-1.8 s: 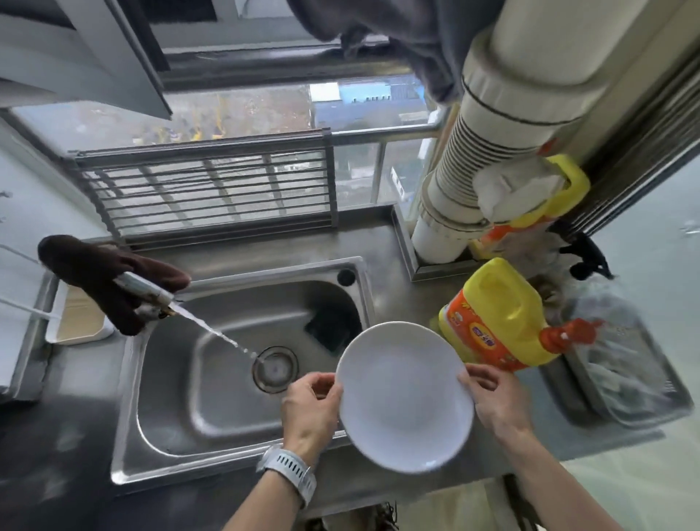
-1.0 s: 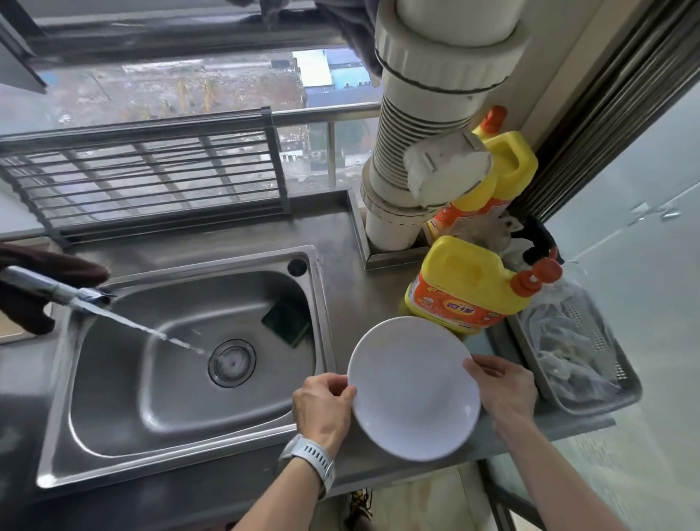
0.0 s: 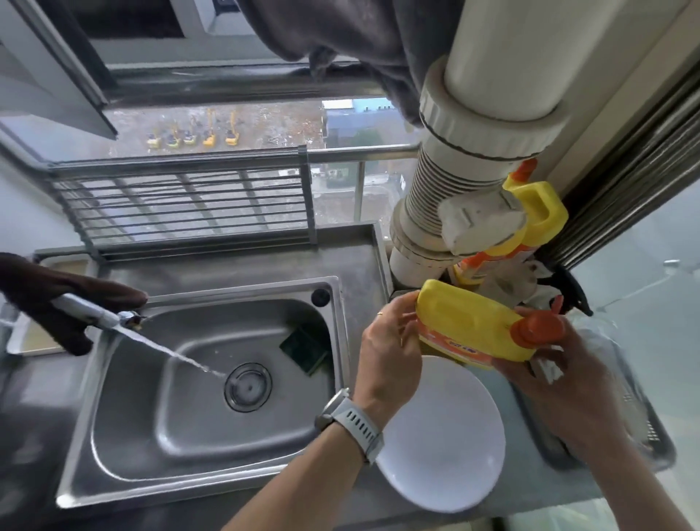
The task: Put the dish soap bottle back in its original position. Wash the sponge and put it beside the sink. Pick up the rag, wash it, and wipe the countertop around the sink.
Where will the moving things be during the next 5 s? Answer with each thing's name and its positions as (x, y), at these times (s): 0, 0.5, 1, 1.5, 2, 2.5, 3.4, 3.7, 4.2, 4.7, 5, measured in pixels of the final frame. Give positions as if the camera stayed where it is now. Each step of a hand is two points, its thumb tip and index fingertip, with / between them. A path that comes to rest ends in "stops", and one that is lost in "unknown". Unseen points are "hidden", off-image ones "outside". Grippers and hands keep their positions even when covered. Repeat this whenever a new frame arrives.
yellow dish soap bottle with red pump: (472, 326) (351, 228) (364, 227) (356, 232) stops
green sponge: (305, 349) (305, 349) (305, 349) (305, 349) (275, 355) (248, 385) (289, 255) (296, 263) (303, 263) stops
left hand: (412, 319)/(426, 294) (308, 219)/(324, 196) (327, 219)/(346, 196) (267, 330)/(276, 312) (229, 403)/(231, 396) (235, 398)/(233, 397) (276, 262)/(275, 258) (284, 269)/(283, 266) (229, 384)/(233, 385) (71, 360)/(100, 363) outside/(37, 321)
right hand: (498, 365)/(515, 320) (341, 259)/(389, 242) (346, 247)/(384, 241) (288, 348)/(299, 331) (274, 374)/(283, 346) (260, 405)/(248, 381) (308, 268)/(293, 247) (315, 272)/(299, 255) (262, 397)/(262, 391) (160, 289)/(153, 309) (69, 274)/(68, 281)

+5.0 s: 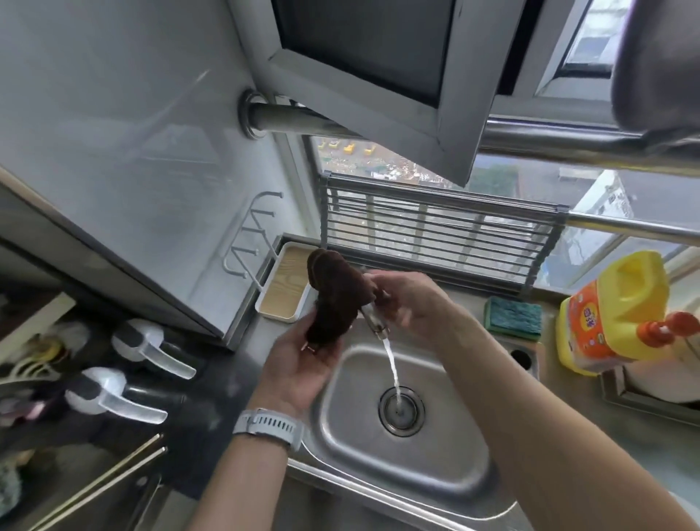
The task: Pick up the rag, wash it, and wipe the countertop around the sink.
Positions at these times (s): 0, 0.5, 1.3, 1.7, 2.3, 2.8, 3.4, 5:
dark brown rag: (337, 293) (389, 346) (402, 396) (390, 396) (401, 396) (399, 412) (407, 430) (350, 265)
left hand: (318, 310)/(328, 309) (292, 388)/(276, 345) (412, 385)/(406, 380) (367, 418)/(370, 402) (384, 382)/(392, 375) (388, 413)/(383, 408) (406, 441)/(398, 436) (349, 331)/(361, 323)
right hand: (365, 280)/(362, 286) (503, 322)/(504, 276) (414, 410)/(393, 363) (402, 389)/(403, 384) (402, 389)/(389, 392) (405, 412)/(408, 408) (416, 433)/(417, 424) (334, 287)/(330, 275)

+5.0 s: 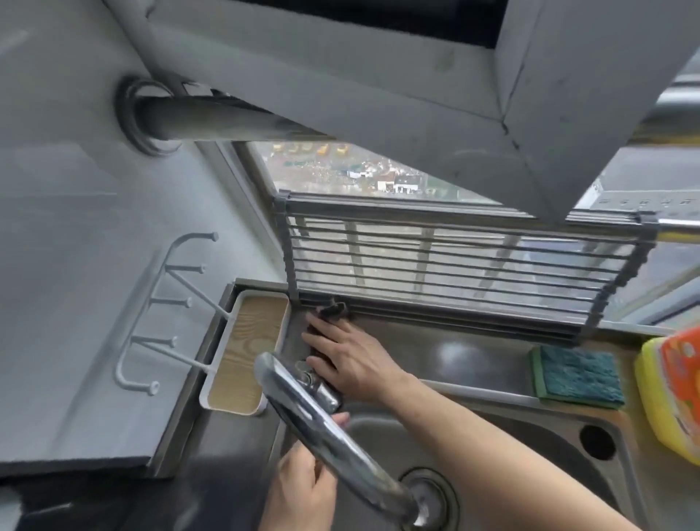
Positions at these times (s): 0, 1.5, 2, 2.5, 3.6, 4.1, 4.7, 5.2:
dark brown rag: (331, 317) (522, 408) (647, 484) outside hidden hidden hidden outside
left hand: (341, 446)/(358, 421) (394, 503)/(412, 454) outside/(645, 491) outside unknown
right hand: (311, 357)/(305, 335) (544, 460)/(512, 412) outside/(655, 521) outside unknown

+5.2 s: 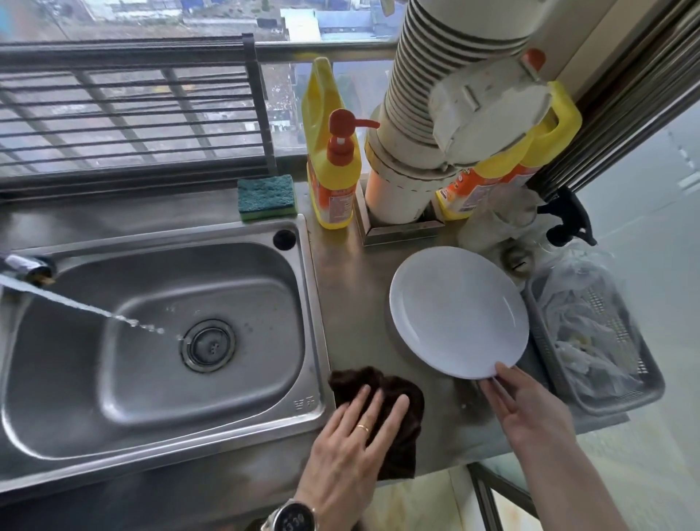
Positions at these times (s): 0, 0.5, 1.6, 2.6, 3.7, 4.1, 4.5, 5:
white round plate: (458, 312) (455, 311) (393, 311) stops
dark brown rag: (381, 418) (491, 406) (189, 453) outside (247, 254) (211, 406) (28, 350) outside
left hand: (364, 455)/(397, 403) (490, 452)/(494, 423) (163, 508)/(193, 475) outside (268, 285)/(267, 263) (183, 420)/(196, 415) outside outside
right hand: (487, 363)/(490, 359) (509, 356)/(506, 353) (191, 522)/(180, 474) outside (266, 260)/(268, 261) (207, 409)/(215, 399) (35, 343)/(67, 346) outside

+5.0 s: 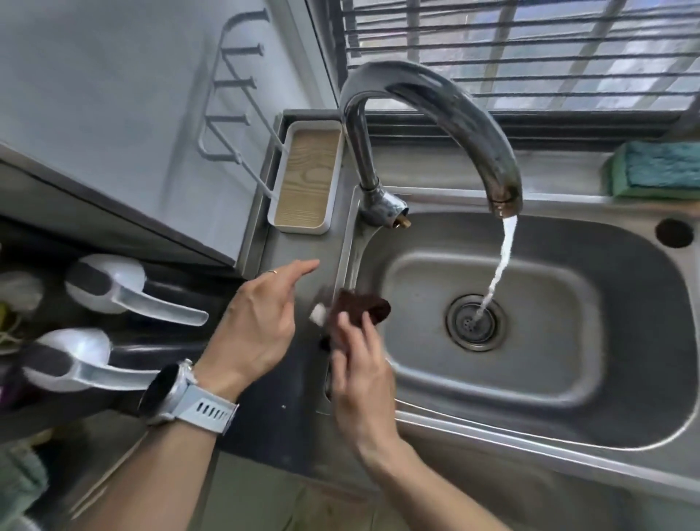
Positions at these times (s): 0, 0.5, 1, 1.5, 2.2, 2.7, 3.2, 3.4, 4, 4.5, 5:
dark brown rag: (352, 314) (332, 423) (491, 400) (568, 255) (488, 384) (516, 298) (409, 302) (454, 267) (471, 298) (473, 307) (475, 316)
left hand: (288, 286)/(314, 258) (309, 368)/(339, 337) (472, 382)/(467, 386) (537, 371)/(519, 381) (451, 358)/(440, 367) (430, 351)/(423, 354) (434, 338)/(426, 339) (431, 339)/(422, 341) (464, 278)/(448, 278) (467, 275)/(470, 279) (470, 315)/(486, 318)
right hand: (341, 345)/(339, 319) (357, 464)/(348, 464) (501, 399)/(513, 404) (584, 270)/(590, 274) (514, 389)/(484, 381) (527, 298)/(493, 270) (433, 314)/(409, 293) (484, 296)/(466, 273) (475, 290)/(465, 293) (464, 271)/(452, 288) (474, 307)/(465, 322)

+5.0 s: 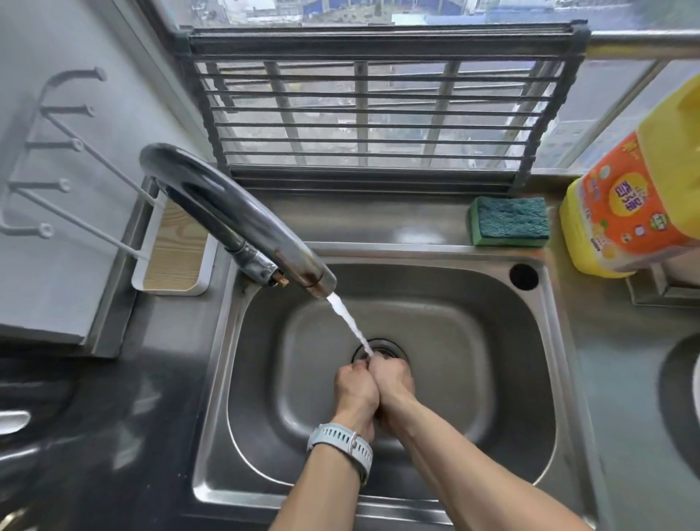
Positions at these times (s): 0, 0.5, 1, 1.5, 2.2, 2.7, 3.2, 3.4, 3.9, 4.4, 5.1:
dark brown rag: (372, 367) (365, 357) (398, 402) (415, 395) (423, 383) (411, 378) (423, 384) (449, 414) (504, 364) (441, 380) (184, 232)
left hand: (366, 366)/(381, 368) (346, 330)/(355, 330) (365, 383)/(360, 366) (304, 321)/(331, 332) (286, 277)/(294, 278) (286, 279)/(295, 279) (407, 356)/(400, 345) (421, 413)/(399, 379) (336, 401)/(325, 362) (230, 490)/(230, 420) (132, 319)/(137, 300)
right hand: (371, 357)/(366, 372) (348, 326)/(345, 339) (403, 376)/(391, 375) (405, 396)/(414, 368) (414, 376)/(425, 343) (393, 378)/(410, 341) (436, 364)/(412, 350) (445, 424)/(439, 363) (636, 330)/(574, 312) (592, 290)/(565, 260) (261, 131)/(281, 146)

